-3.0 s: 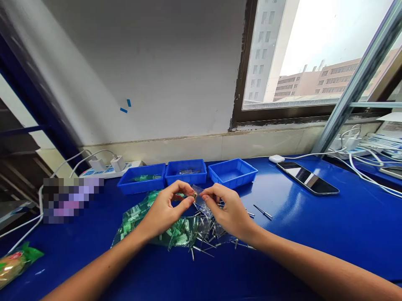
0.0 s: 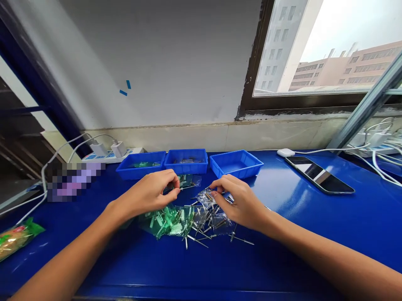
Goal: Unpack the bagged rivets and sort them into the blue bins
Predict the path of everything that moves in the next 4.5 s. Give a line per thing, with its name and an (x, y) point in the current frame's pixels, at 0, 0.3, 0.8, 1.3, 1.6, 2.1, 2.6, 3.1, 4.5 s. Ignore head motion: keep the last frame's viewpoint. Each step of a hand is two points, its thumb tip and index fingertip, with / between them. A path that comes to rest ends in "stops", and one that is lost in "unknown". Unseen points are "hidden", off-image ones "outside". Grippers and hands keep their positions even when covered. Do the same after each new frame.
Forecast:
silver rivet: hidden hidden (221, 172) (234, 166) hidden hidden hidden hidden hidden
small clear bag of rivets: (205, 198) (205, 198) (205, 198) (205, 198) hidden hidden hidden (205, 190) (205, 200)
left hand: (178, 189)/(176, 191) (190, 200)/(187, 205) (194, 202)/(197, 201) (190, 203)/(206, 200) (191, 193)/(202, 185) (187, 212)/(192, 196) (194, 197)/(206, 187) (202, 198)/(201, 183) (200, 196)/(200, 199)
right hand: (214, 193)/(210, 193) (210, 200)/(206, 199) (231, 169)/(230, 176) (239, 160)/(237, 165) (233, 166)/(231, 171) (213, 196)/(210, 200) (207, 203)/(204, 201) (212, 188)/(216, 191) (214, 196)/(212, 201)

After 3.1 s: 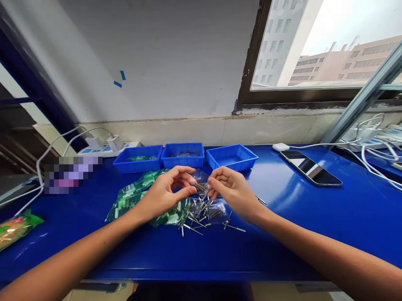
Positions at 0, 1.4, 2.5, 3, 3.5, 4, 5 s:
small clear bag of rivets: (200, 182) (200, 192) (198, 196) (200, 181) (201, 180) (201, 185) (202, 188)
left hand: (197, 190)/(197, 176) (195, 188)/(195, 191) (195, 187)/(191, 193) (196, 184)/(192, 185) (197, 186)/(193, 190) (199, 190)/(196, 197) (200, 195)/(197, 202)
right hand: (207, 181)/(210, 184) (208, 188)/(207, 193) (205, 191)/(206, 196) (205, 189)/(203, 194) (207, 187)/(208, 194) (207, 184)/(205, 188) (204, 192)/(205, 195)

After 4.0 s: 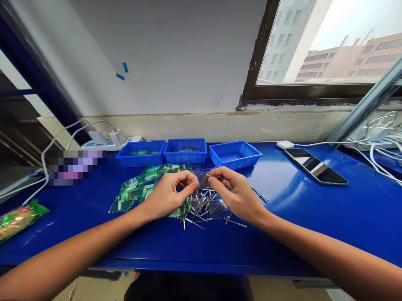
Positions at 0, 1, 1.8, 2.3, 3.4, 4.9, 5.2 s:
small clear bag of rivets: (203, 180) (204, 183) (202, 182) (203, 188) (203, 188) (197, 173) (201, 177)
left hand: (201, 185)/(197, 191) (202, 189)/(199, 197) (199, 187)/(196, 194) (200, 187)/(200, 190) (198, 197)/(197, 204) (197, 175)/(191, 178) (201, 179)/(193, 182)
right hand: (209, 179)/(207, 183) (206, 186)/(206, 190) (208, 185)/(209, 195) (204, 191)/(205, 196) (207, 188)/(207, 196) (204, 192)/(202, 192) (205, 190)/(206, 194)

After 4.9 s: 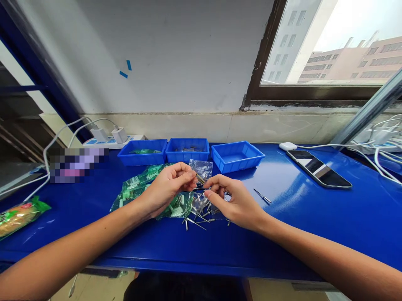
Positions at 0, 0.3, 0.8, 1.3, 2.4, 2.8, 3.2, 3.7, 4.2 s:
small clear bag of rivets: (200, 173) (204, 177) (207, 182) (204, 182) (202, 180) (206, 187) (205, 189) (207, 193) (207, 193)
left hand: (200, 174)/(194, 177) (205, 179)/(196, 182) (205, 185)/(200, 189) (201, 180)/(197, 187) (202, 183)/(197, 189) (204, 192)/(203, 197) (203, 191)/(201, 197) (204, 195)/(203, 200) (204, 195)/(204, 201)
right hand: (206, 192)/(205, 192) (208, 190)/(209, 194) (212, 192)/(214, 199) (209, 190)/(209, 196) (208, 188)/(207, 191) (209, 186)/(210, 191) (207, 187)/(206, 191) (211, 186)/(211, 192) (209, 188)/(212, 194)

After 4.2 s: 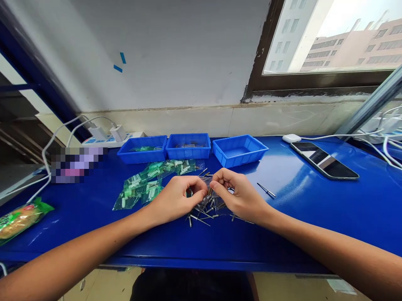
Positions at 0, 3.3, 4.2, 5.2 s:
left hand: (206, 192)/(206, 198) (187, 165)/(183, 166) (199, 172)/(200, 177) (206, 169)/(206, 174)
right hand: (212, 185)/(214, 190) (220, 168)/(217, 171) (214, 177)/(210, 176) (216, 174)/(214, 172)

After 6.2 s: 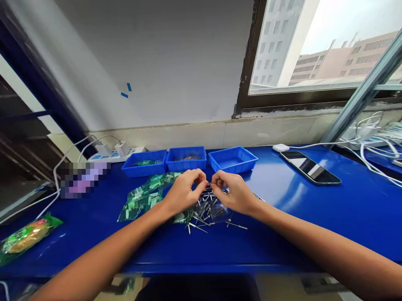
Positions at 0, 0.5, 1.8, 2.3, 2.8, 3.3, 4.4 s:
silver rivet: (209, 184) (207, 180) (209, 182) (209, 182) (212, 176) hidden hidden
left hand: (206, 182)/(204, 185) (205, 182)/(204, 185) (203, 182)/(208, 184) (205, 184)/(204, 185) (203, 183)/(203, 184) (203, 192)/(202, 191) (203, 180)/(202, 182)
right hand: (213, 186)/(214, 188) (211, 186)/(208, 184) (214, 186)/(211, 187) (213, 182)/(213, 185) (218, 177)/(216, 179) (232, 161)/(231, 162) (216, 179)/(215, 183)

